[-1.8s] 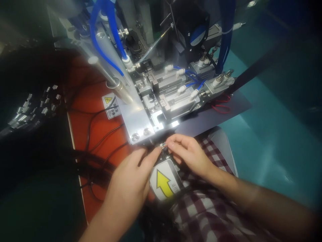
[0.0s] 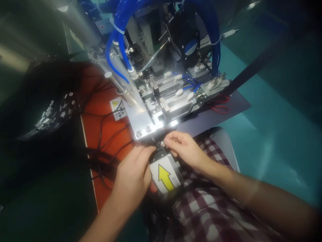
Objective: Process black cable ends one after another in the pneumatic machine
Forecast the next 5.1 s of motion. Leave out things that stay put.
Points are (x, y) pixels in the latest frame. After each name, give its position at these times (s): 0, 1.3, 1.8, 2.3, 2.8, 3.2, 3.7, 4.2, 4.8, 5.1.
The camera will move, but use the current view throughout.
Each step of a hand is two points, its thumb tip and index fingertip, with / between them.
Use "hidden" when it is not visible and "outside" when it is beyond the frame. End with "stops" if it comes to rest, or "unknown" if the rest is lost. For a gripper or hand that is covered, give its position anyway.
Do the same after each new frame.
black cable with metal connector: (159, 146) (154, 147) (149, 154) (149, 153) (148, 154) (147, 155) (143, 157) (140, 158) (148, 152) (146, 155)
left hand: (145, 158)/(156, 150) (143, 159)/(147, 151) (128, 169)/(137, 161) (125, 169)/(137, 160) (125, 169)/(137, 159) (125, 169)/(137, 160) (125, 175)/(136, 164) (118, 176)/(132, 164) (132, 175)/(142, 152) (135, 174)/(142, 153)
right hand: (162, 139)/(167, 145) (164, 140)/(168, 146) (165, 140)/(169, 147) (169, 136)/(169, 146) (165, 137)/(168, 148) (174, 144)/(166, 141) (174, 148)/(165, 146) (173, 149)/(164, 145) (174, 150)/(164, 147) (154, 172)/(152, 158)

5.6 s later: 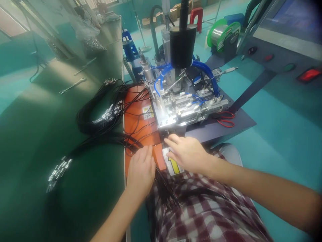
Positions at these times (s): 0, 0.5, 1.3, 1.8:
right hand: (169, 152)/(168, 144) (185, 147)/(173, 138) (175, 134)/(179, 140) (201, 147)/(202, 155)

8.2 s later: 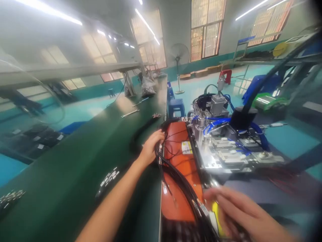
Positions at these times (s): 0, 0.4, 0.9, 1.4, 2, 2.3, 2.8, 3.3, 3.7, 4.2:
black cable with metal connector: hidden (191, 193) (191, 190) (191, 189) (197, 181) (197, 180) (199, 180) (198, 170) (193, 167) (192, 167)
loose bunch of black cables: (161, 140) (163, 141) (165, 141) (165, 141) (168, 141) (168, 142) (168, 142) (168, 141) (166, 142) (166, 143)
left hand: (162, 142)/(166, 141) (165, 144)/(168, 143) (167, 145)/(170, 143) (167, 145)/(170, 143) (170, 145)/(172, 145) (169, 144)/(172, 145) (168, 145)/(171, 144) (165, 151)/(167, 150) stops
right hand: (217, 203)/(207, 207) (205, 210)/(201, 223) (201, 224)/(204, 232) (208, 211)/(201, 217) (212, 197)/(207, 211) (208, 210)/(214, 217) (208, 215)/(210, 212) (211, 167)/(212, 177) (197, 165)/(203, 175) (197, 176)/(201, 183)

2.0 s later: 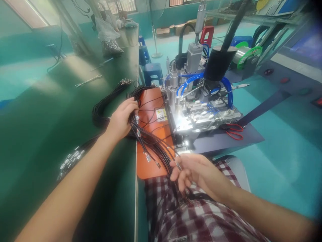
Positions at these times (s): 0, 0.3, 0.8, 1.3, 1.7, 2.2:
black cable with metal connector: (165, 145) (165, 144) (167, 144) (165, 134) (158, 131) (158, 132)
left hand: (137, 113)/(141, 113) (137, 112)/(140, 113) (135, 113)/(139, 112) (133, 120)/(135, 119) (133, 122)/(135, 119) (133, 123)/(136, 121)
right hand: (178, 157)/(173, 168) (174, 168)/(179, 172) (173, 172)/(176, 169) (179, 129)/(179, 138) (164, 128)/(170, 138) (163, 140)/(168, 146)

